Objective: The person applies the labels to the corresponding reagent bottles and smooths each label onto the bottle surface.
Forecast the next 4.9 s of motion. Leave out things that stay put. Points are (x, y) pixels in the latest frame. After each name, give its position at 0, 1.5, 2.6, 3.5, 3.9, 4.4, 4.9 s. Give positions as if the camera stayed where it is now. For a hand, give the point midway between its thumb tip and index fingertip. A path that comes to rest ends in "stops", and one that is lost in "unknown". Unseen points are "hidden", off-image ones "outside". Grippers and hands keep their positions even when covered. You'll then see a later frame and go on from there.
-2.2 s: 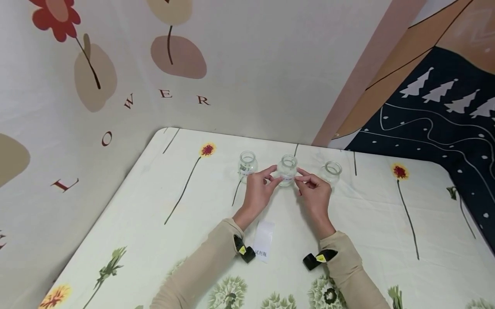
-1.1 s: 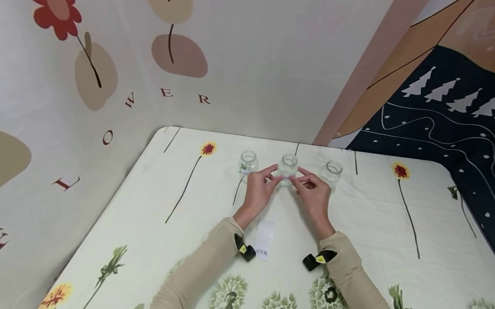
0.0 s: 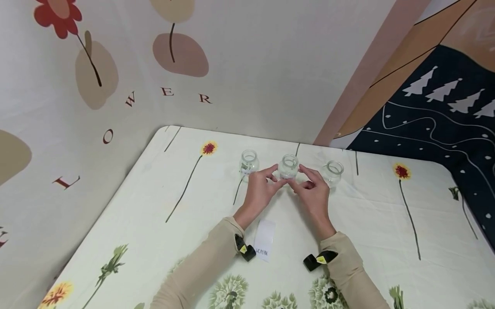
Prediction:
small white printed label: (262, 251) (262, 251) (262, 251) (262, 251) (262, 251) (261, 254) (267, 237)
white glossy label backing strip: (265, 240) (265, 240) (265, 240) (265, 240) (264, 240) (265, 242) (271, 224)
left hand: (276, 173) (273, 171) (265, 179) (252, 217) (250, 233) (253, 235) (259, 228)
right hand: (287, 173) (289, 173) (292, 176) (274, 213) (267, 238) (265, 234) (272, 226)

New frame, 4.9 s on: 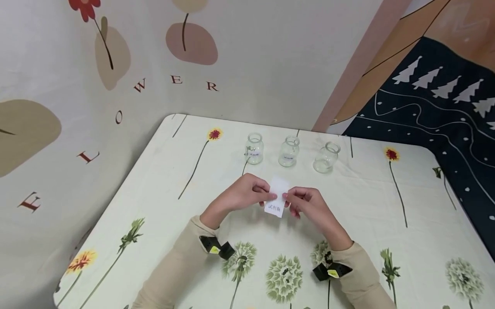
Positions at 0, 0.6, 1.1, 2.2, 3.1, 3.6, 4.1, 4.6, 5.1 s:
small white printed label: (274, 208) (283, 202) (285, 200) (289, 195) stops
white glossy label backing strip: (277, 197) (285, 193) (288, 193) (292, 189) (293, 189) (291, 187) stops
left hand: (266, 200) (273, 186) (275, 193) (279, 191) (278, 190) (276, 191) stops
right hand: (277, 199) (283, 197) (285, 195) (291, 192) (291, 191) (290, 191) (288, 190) (289, 189) (285, 192)

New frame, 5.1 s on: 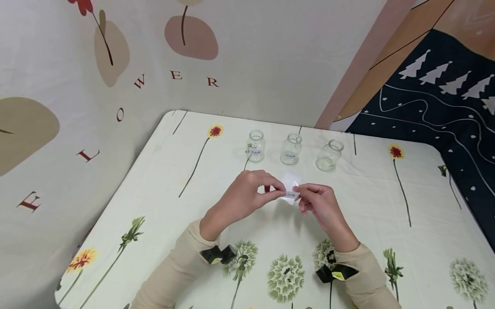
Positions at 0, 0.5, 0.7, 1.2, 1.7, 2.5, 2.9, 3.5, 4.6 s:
small white printed label: (291, 194) (292, 196) (290, 195) (287, 192) (288, 190) (291, 183) (291, 183) (293, 181) (311, 174)
white glossy label backing strip: (291, 186) (268, 217) (272, 215) stops
left hand: (278, 195) (278, 195) (277, 194) (275, 189) (276, 188) (274, 181) (275, 184) (279, 184) (297, 177)
right hand: (287, 191) (266, 218) (271, 211) (289, 193) (290, 191) (294, 186) (294, 186) (296, 181) (311, 177)

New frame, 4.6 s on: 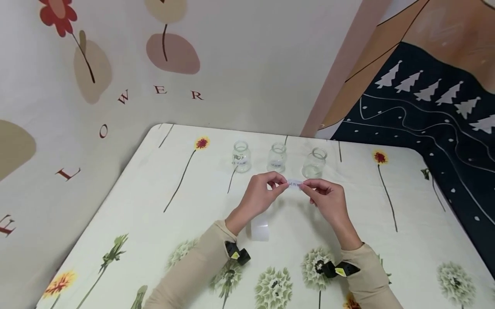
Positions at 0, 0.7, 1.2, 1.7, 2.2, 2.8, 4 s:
small white printed label: (295, 183) (309, 180) (313, 175) (313, 175) stops
left hand: (281, 186) (295, 181) (300, 177) (300, 175) (301, 174) stops
right hand: (295, 185) (309, 181) (313, 177) (313, 176) (314, 174) stops

